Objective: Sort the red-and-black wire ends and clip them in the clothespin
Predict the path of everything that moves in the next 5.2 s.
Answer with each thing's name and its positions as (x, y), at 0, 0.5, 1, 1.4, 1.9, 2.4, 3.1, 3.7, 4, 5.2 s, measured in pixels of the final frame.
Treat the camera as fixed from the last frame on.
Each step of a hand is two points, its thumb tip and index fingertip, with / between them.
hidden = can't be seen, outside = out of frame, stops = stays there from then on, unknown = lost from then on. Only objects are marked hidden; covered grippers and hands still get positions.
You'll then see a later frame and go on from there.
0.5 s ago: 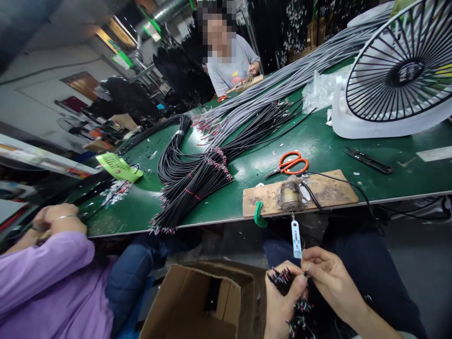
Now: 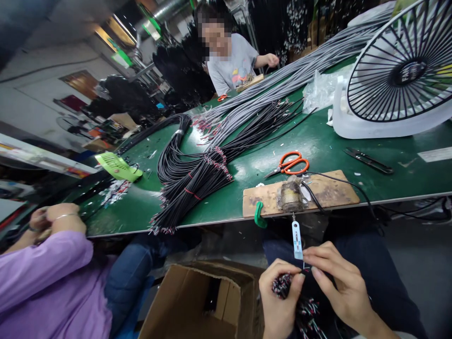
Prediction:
bundle of black cables with red and white wire ends: (284, 285) (284, 285) (286, 286) (284, 285) (285, 285) (281, 285) (271, 281) (278, 278) (280, 287) (281, 283)
left hand: (302, 273)/(302, 278) (302, 272)/(303, 279) (302, 272)/(303, 279) (300, 272)/(301, 281) (299, 269)/(301, 277) (301, 280)/(302, 288) (292, 267)/(292, 272) (299, 264)/(299, 269) (304, 277)/(304, 284) (299, 273)/(300, 281)
right hand: (315, 269)/(303, 265) (313, 265)/(304, 260) (311, 268)/(303, 262) (313, 271)/(302, 265) (313, 293)/(301, 263) (306, 271)/(303, 280) (301, 221)/(296, 240) (307, 216)/(294, 240) (303, 242)/(301, 248) (304, 265)/(303, 276)

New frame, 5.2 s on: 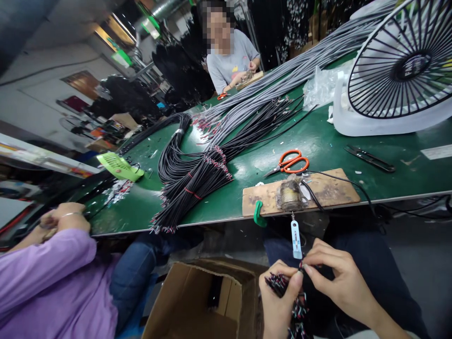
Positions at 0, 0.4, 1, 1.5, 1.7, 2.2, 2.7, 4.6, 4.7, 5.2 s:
bundle of black cables with red and white wire ends: (280, 282) (280, 283) (270, 273) (276, 271) (277, 277) (285, 284) (278, 284) (283, 282) (283, 282) (280, 282)
left hand: (299, 272)/(300, 280) (297, 273)/(298, 281) (296, 266)/(294, 269) (300, 265)/(300, 268) (304, 272)/(301, 272) (308, 276)/(308, 292) (298, 275)/(298, 285) (303, 280)/(292, 281) (303, 281)/(293, 283) (303, 278)/(296, 286)
right hand: (303, 264)/(302, 276) (303, 265)/(301, 271) (294, 222)/(284, 238) (308, 222)/(290, 239) (312, 229)/(299, 236) (298, 273)/(298, 279) (304, 260)/(307, 276) (298, 266)/(301, 279) (299, 266)/(302, 278) (304, 268)/(299, 273)

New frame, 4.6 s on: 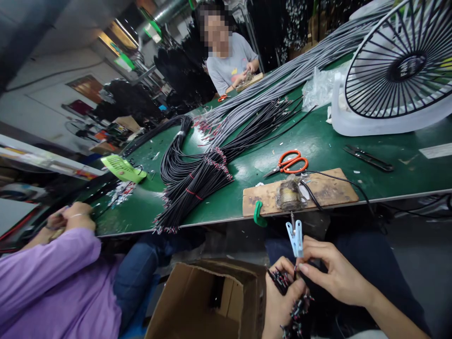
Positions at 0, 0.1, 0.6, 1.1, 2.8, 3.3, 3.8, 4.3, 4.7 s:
bundle of black cables with red and white wire ends: (283, 281) (283, 280) (279, 280) (278, 279) (291, 279) (280, 281) (278, 276) stops
left hand: (302, 278)/(292, 280) (302, 280)/(293, 282) (302, 277)/(296, 285) (301, 278)/(302, 283) (310, 279)/(301, 283) (298, 277)/(302, 286) (302, 278)/(302, 281) (301, 265)/(297, 267) (300, 268)/(297, 271)
right hand: (298, 265)/(301, 277) (299, 265)/(301, 277) (303, 266)/(299, 271) (304, 265)/(302, 275) (294, 265)/(299, 276) (303, 262)/(305, 275) (303, 259)/(304, 270) (297, 225)/(286, 232) (310, 222)/(294, 228)

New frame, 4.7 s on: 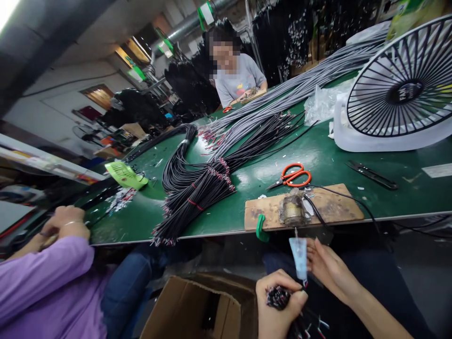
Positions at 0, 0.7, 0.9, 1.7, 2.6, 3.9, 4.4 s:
bundle of black cables with red and white wire ends: (279, 297) (284, 298) (289, 298) (271, 298) (293, 303) (287, 310) (279, 299)
left hand: (304, 291)/(300, 294) (303, 294)/(303, 309) (311, 300)/(304, 304) (300, 291)/(301, 290) (315, 302)/(306, 301) (313, 300)/(314, 301) (302, 286)/(304, 288)
right hand: (313, 240)/(297, 244) (304, 290)/(300, 296) (299, 295)/(298, 295) (299, 241)/(292, 257) (299, 289)/(300, 297) (308, 280)/(311, 292) (299, 240)/(293, 258)

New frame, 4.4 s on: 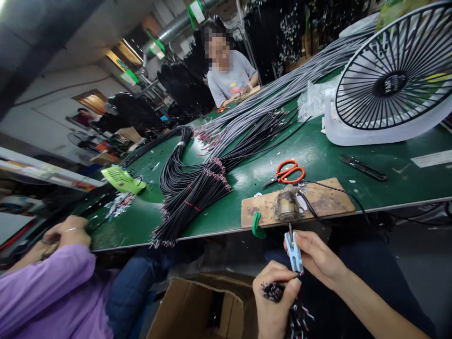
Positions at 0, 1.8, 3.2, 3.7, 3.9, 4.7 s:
bundle of black cables with red and white wire ends: (275, 292) (279, 299) (284, 294) (278, 298) (277, 296) (272, 304)
left hand: (297, 278)/(300, 281) (300, 295)/(301, 303) (303, 288)/(299, 299) (298, 290)/(296, 301) (296, 291)/(299, 305) (301, 287)/(305, 292)
right hand: (292, 235)/(288, 252) (300, 281)/(302, 295) (305, 280)/(308, 291) (301, 277)/(305, 291) (303, 280)/(302, 291) (297, 240)/(285, 254)

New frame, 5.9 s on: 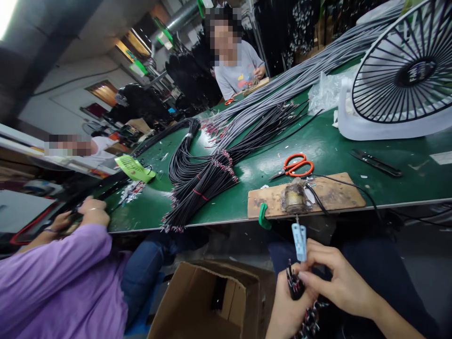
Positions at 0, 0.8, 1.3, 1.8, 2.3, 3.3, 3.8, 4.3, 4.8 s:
bundle of black cables with red and white wire ends: (295, 283) (283, 285) (282, 283) (285, 277) (286, 284) (280, 280) (295, 283) (284, 283) (284, 289)
left hand: (313, 284)/(303, 275) (306, 281)/(301, 292) (302, 283)/(304, 293) (306, 282)/(301, 285) (311, 284)/(311, 284) (308, 274)/(309, 283) (315, 283)/(304, 281) (305, 281)/(305, 287) (314, 287)/(317, 291)
right hand: (298, 271)/(305, 281) (305, 265)/(309, 280) (305, 269)/(300, 278) (304, 264)/(309, 278) (305, 257)/(307, 270) (310, 237)/(303, 247) (302, 270)/(304, 280) (313, 273)/(313, 284) (315, 273)/(311, 287)

